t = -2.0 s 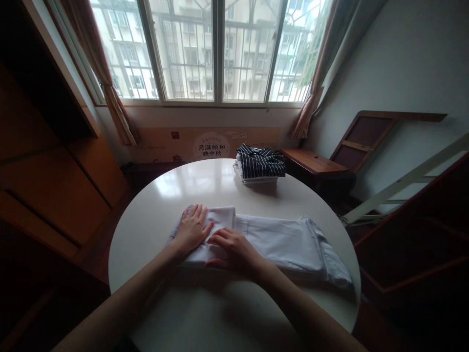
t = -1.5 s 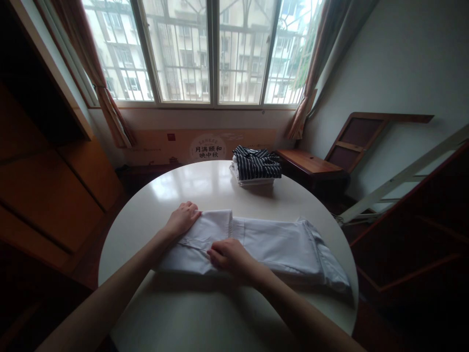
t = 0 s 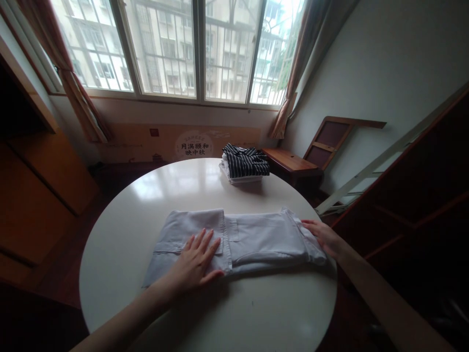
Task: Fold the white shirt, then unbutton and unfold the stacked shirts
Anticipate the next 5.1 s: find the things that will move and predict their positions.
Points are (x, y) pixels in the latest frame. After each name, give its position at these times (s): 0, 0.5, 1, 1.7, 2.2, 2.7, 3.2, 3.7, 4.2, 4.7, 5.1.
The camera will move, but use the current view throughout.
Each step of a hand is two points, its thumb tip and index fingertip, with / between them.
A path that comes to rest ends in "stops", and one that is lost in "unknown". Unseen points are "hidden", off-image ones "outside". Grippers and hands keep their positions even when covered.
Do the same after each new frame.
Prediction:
white collared shirt: (239, 242) (239, 243) (232, 238) (192, 243) (207, 253) (207, 252) (207, 248) (207, 246) (207, 241) (207, 246) (209, 256)
left hand: (221, 273)/(220, 241) (223, 280)/(220, 241) (222, 280)/(220, 241) (202, 262)/(220, 249) (178, 269)/(189, 272) (180, 255)/(189, 254) (181, 233)/(184, 240) (180, 228)/(174, 232) (181, 206)/(184, 207) (181, 213)/(180, 217) (186, 214)/(184, 219)

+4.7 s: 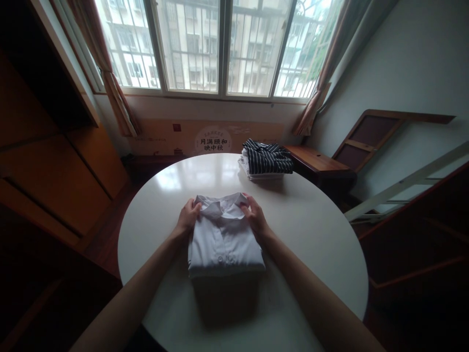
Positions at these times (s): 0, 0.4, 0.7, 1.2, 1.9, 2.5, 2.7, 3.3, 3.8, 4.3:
white collared shirt: (224, 238) (227, 248) stops
left hand: (201, 204)/(200, 207) (206, 205)/(204, 209) (205, 206)/(206, 198) (207, 210)/(214, 208) (208, 209)/(214, 209) (208, 209)/(214, 209) (208, 209)/(214, 209) (208, 209)/(214, 209) (208, 209)/(213, 209) (216, 214)/(223, 209)
right hand: (242, 205)/(239, 200) (246, 203)/(246, 208) (247, 203)/(246, 202) (230, 219)/(226, 220) (220, 228)/(226, 221) (227, 222)/(227, 220) (228, 222)/(227, 220) (227, 221)/(226, 221) (227, 222)/(226, 221) (231, 216)/(229, 215)

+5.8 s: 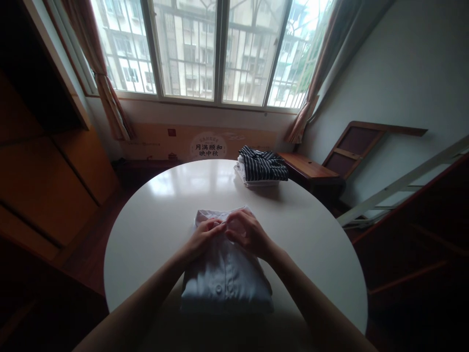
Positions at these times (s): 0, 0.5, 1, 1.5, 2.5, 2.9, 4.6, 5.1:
white collared shirt: (226, 264) (223, 258) (223, 253) (223, 261) (225, 263) (223, 267) hidden hidden
left hand: (226, 225)/(229, 230) (224, 235)/(226, 219) (192, 239)/(194, 229) (197, 271)/(194, 283) (194, 272)/(195, 280) (190, 274)/(191, 284) (218, 219)/(221, 227) (216, 223)/(220, 231)
right hand: (227, 233)/(229, 225) (225, 233)/(226, 224) (253, 228)/(253, 224) (258, 263)/(264, 275) (258, 284)/(257, 259) (259, 290)/(252, 257) unknown

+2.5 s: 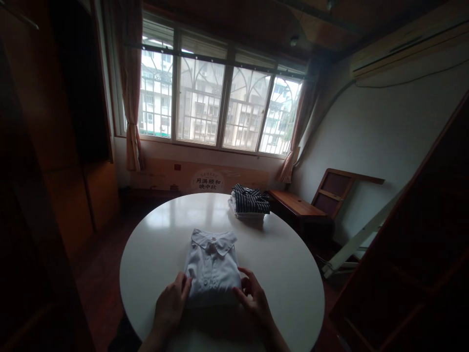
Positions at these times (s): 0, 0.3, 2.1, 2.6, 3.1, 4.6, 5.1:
white collared shirt: (213, 267) (211, 267) hidden hidden (255, 192) hidden hidden
left hand: (188, 278)/(188, 287) (187, 274)/(186, 285) (210, 240)/(213, 247) (209, 244)/(211, 251) stops

